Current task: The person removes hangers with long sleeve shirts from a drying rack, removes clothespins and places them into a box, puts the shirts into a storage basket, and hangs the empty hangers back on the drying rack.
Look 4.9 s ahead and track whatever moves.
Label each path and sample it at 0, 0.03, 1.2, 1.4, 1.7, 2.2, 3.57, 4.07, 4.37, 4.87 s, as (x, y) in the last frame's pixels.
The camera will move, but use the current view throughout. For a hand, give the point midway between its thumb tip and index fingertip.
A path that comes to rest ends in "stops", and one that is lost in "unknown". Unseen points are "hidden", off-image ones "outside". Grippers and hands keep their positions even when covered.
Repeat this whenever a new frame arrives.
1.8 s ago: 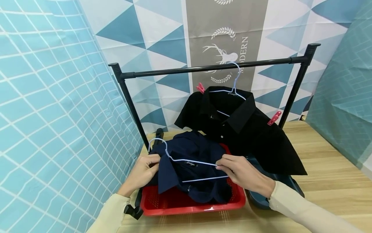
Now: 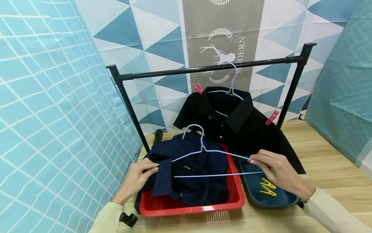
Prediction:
light blue wire hanger: (206, 161) (207, 160) (229, 145) (229, 146) (229, 145) (237, 139) hidden hidden hidden (301, 92)
left hand: (155, 169) (155, 169) (157, 181) (159, 187) (159, 188) (138, 187) (138, 191) stops
right hand: (249, 163) (250, 163) (272, 158) (272, 159) (272, 158) (280, 154) unknown

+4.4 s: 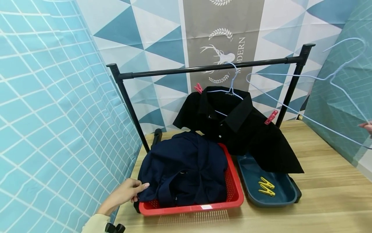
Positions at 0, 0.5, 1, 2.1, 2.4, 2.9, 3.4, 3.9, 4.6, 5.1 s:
navy blue shirt: (184, 170) (184, 170) (184, 170) (184, 170) (184, 170) (183, 170) (185, 169) (190, 177) (189, 173) (188, 173)
light blue wire hanger: hidden (300, 92) (281, 96) (275, 99) stops
left hand: (138, 190) (138, 189) (138, 190) (138, 191) (136, 176) (141, 172) (145, 161) (160, 188) (157, 170) (158, 151)

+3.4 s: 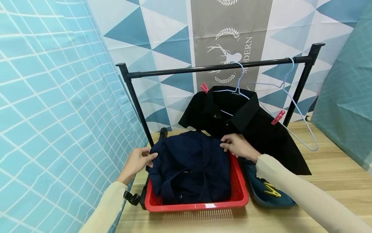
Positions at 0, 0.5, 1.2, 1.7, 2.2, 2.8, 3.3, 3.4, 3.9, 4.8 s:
navy blue shirt: (191, 167) (195, 175) (194, 171) (193, 172) (193, 171) (196, 172) (198, 173) (198, 172) (197, 172) (191, 172)
left hand: (151, 158) (166, 186) (163, 167) (163, 149) (162, 144) (164, 174) (163, 180) (163, 177) (171, 156) (156, 197)
right hand: (219, 146) (215, 179) (217, 173) (210, 143) (210, 141) (215, 166) (226, 191) (224, 190) (222, 152) (228, 182)

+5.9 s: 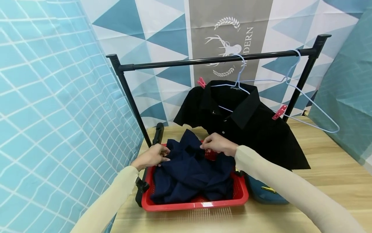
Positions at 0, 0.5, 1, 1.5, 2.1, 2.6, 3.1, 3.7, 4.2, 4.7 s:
navy blue shirt: (191, 170) (195, 180) stops
left hand: (167, 156) (159, 188) (160, 194) (158, 178) (145, 172) (145, 180) stops
right hand: (200, 149) (230, 177) (226, 184) (224, 183) (236, 162) (250, 154) (263, 144) (289, 127) (279, 123) (279, 120)

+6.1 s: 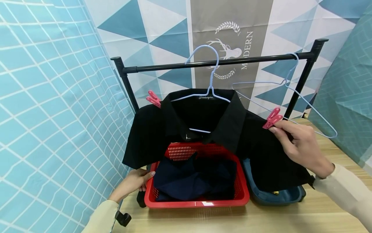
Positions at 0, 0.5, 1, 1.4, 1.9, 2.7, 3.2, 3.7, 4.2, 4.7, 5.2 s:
black collared shirt: (215, 133) (211, 159) (211, 167) (211, 170) stops
light blue wire hanger: (209, 95) (199, 126) (192, 149) (193, 157) (194, 156) (194, 157) (194, 157) (195, 159) stops
pink clothespin: (273, 118) (253, 143) (243, 159) (241, 166) (242, 164) (240, 162) (239, 162) (241, 166) (242, 167) (245, 163) (246, 159)
pink clothespin: (154, 99) (148, 135) (149, 160) (153, 169) (155, 173) stops
left hand: (148, 178) (146, 179) (126, 169) (123, 154) (150, 180) (148, 188) stops
right hand: (270, 133) (254, 155) (243, 171) (241, 176) (241, 174) (239, 167) (238, 163) (239, 167) (241, 166) (246, 160) (247, 158)

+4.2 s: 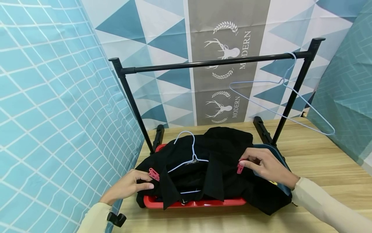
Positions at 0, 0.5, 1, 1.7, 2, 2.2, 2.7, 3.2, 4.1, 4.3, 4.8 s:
pink clothespin: (241, 167) (243, 163) (245, 158) (255, 155) (261, 154) (266, 155) (271, 163) (274, 170) (269, 171) stops
right hand: (240, 165) (244, 160) (245, 157) (255, 155) (261, 155) (265, 155) (268, 164) (270, 170) (268, 173) (267, 172) (261, 163)

